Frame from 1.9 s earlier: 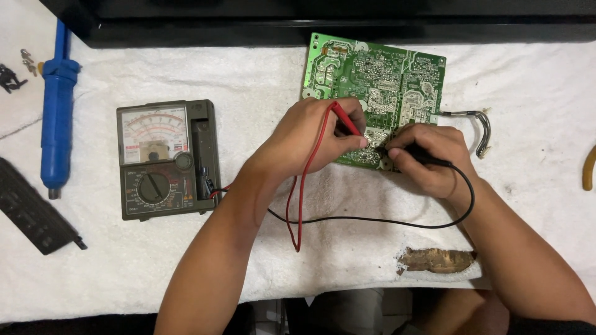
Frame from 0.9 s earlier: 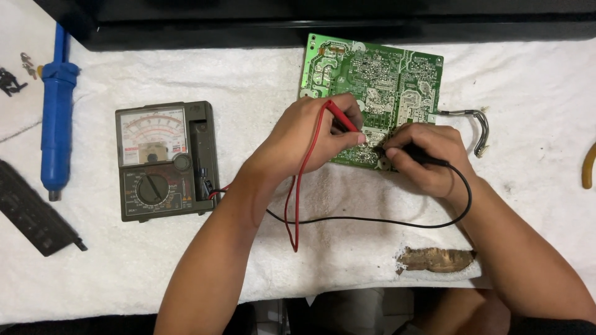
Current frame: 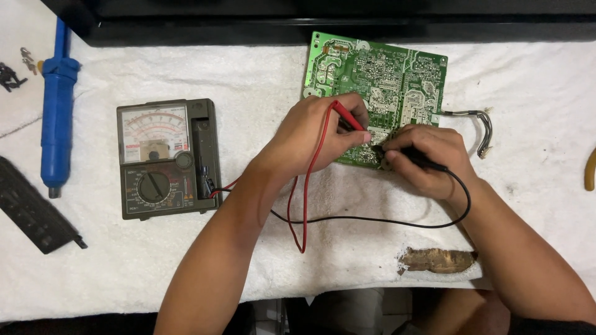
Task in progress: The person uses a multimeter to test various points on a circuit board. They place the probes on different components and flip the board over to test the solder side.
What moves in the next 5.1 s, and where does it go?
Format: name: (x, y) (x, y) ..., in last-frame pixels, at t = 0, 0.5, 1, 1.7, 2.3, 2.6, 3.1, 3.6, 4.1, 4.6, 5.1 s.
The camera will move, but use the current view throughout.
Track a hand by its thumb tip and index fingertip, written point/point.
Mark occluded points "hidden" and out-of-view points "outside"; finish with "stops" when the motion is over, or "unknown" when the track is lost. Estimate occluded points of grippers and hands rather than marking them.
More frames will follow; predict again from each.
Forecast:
circuit board: (375, 100) (375, 100) (375, 100) (375, 100) (375, 100) (375, 100) (375, 103) (550, 10) (469, 62) (456, 67) (431, 65)
red multimeter probe: (350, 118) (351, 120) (347, 114) (348, 115) (350, 115) (342, 109) (266, 49) (227, 44) (304, 89) (319, 143) hidden
black multimeter probe: (414, 157) (415, 158) (418, 157) (419, 158) (420, 158) (377, 200) stops
left hand: (363, 139)/(363, 127) (363, 139)/(365, 128) (361, 137)/(359, 127) (364, 139)/(361, 128) (370, 139)/(360, 130) (366, 131)/(358, 122) (307, 38)/(290, 38) (267, 16)/(250, 25) (327, 105)/(316, 102) (307, 60)/(357, 51) (348, 109)/(351, 65)
right hand: (384, 152)/(386, 152) (384, 150)/(385, 151) (390, 150)/(391, 154) (390, 150)/(390, 154) (394, 149)/(392, 148) (365, 196)/(361, 153) (373, 164)/(380, 133) outside/(588, 74) (553, 89)/(535, 85) (529, 96)/(517, 91) (496, 100)/(480, 87)

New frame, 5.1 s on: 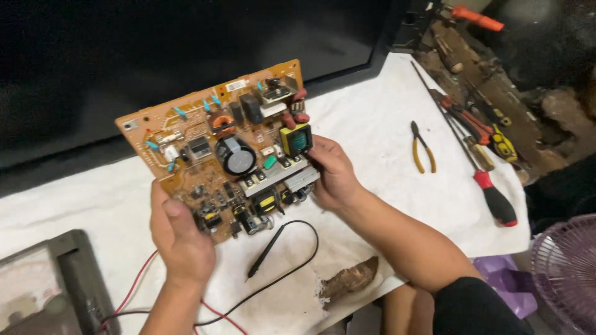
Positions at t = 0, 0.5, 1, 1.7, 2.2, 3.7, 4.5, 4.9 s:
circuit board: (228, 152) (235, 154) (239, 158) (237, 163) (234, 156) (236, 156) (231, 153) (229, 153)
left hand: (170, 207)/(184, 165) (184, 211)/(197, 177) (178, 231)/(189, 178) (172, 243)/(184, 181) (197, 193)/(194, 188) (199, 193)/(196, 183) (198, 188)/(195, 181) (197, 188)/(194, 179)
right hand: (305, 148)/(293, 143) (302, 146)/(293, 148) (309, 151)/(306, 151) (308, 156)/(315, 149) (307, 144)/(302, 154) (301, 148)/(297, 160) (298, 148)/(292, 155) (292, 148)/(285, 159)

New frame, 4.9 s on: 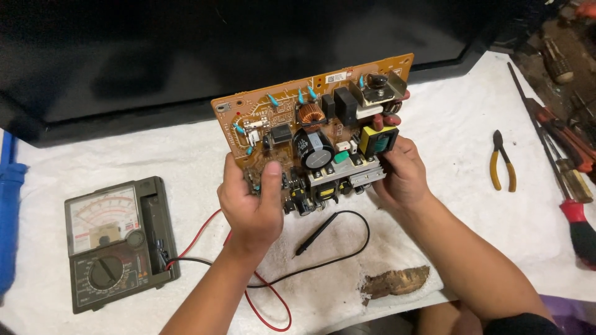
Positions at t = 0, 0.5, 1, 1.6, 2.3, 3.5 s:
circuit board: (312, 135) (309, 134) (310, 136) (339, 157) (310, 137) (356, 194)
left hand: (269, 165)/(265, 155) (241, 164)/(265, 150) (243, 163)/(268, 154) (296, 202)/(283, 182) (288, 170)/(267, 161) (392, 245)/(371, 221)
right hand: (371, 141)/(361, 151) (374, 139)/(360, 141) (379, 138)/(356, 138) (347, 196)/(339, 178) (447, 227)/(448, 203) outside

